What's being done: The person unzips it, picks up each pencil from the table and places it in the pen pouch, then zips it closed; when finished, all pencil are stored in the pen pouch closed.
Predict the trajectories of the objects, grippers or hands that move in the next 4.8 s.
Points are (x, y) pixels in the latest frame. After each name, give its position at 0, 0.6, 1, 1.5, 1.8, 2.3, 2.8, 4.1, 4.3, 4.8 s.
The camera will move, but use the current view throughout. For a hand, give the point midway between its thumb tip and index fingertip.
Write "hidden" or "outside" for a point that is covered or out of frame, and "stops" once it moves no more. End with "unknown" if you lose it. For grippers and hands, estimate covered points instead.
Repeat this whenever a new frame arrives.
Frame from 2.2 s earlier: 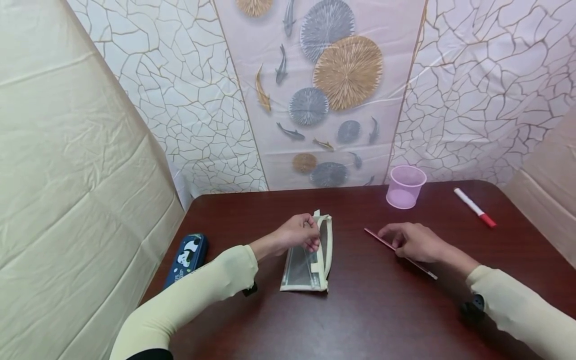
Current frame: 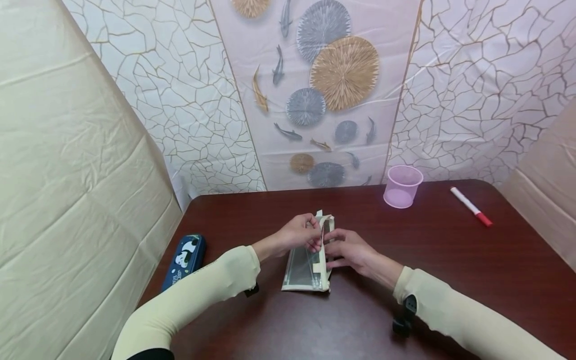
mesh pen pouch with cream trim: (308, 256) (309, 255) (308, 255) (308, 254) (309, 253) (309, 253) (312, 250) (311, 246) stops
left hand: (326, 232) (325, 232) (325, 231) (326, 231) (327, 231) (327, 231) (331, 241) (322, 278) (324, 281) (322, 274)
right hand: (328, 243) (334, 242) (337, 267) (338, 280) (338, 281) (334, 279) (334, 280) (333, 277) (332, 277) (335, 271)

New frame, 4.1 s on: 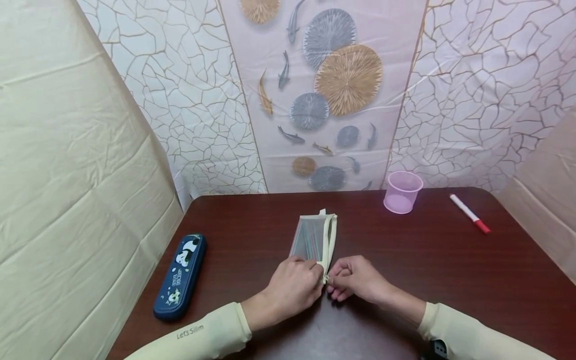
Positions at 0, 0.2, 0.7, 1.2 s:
mesh pen pouch with cream trim: (312, 248) (314, 249) (316, 248) (325, 256)
right hand: (334, 279) (333, 279) (335, 273) (358, 237)

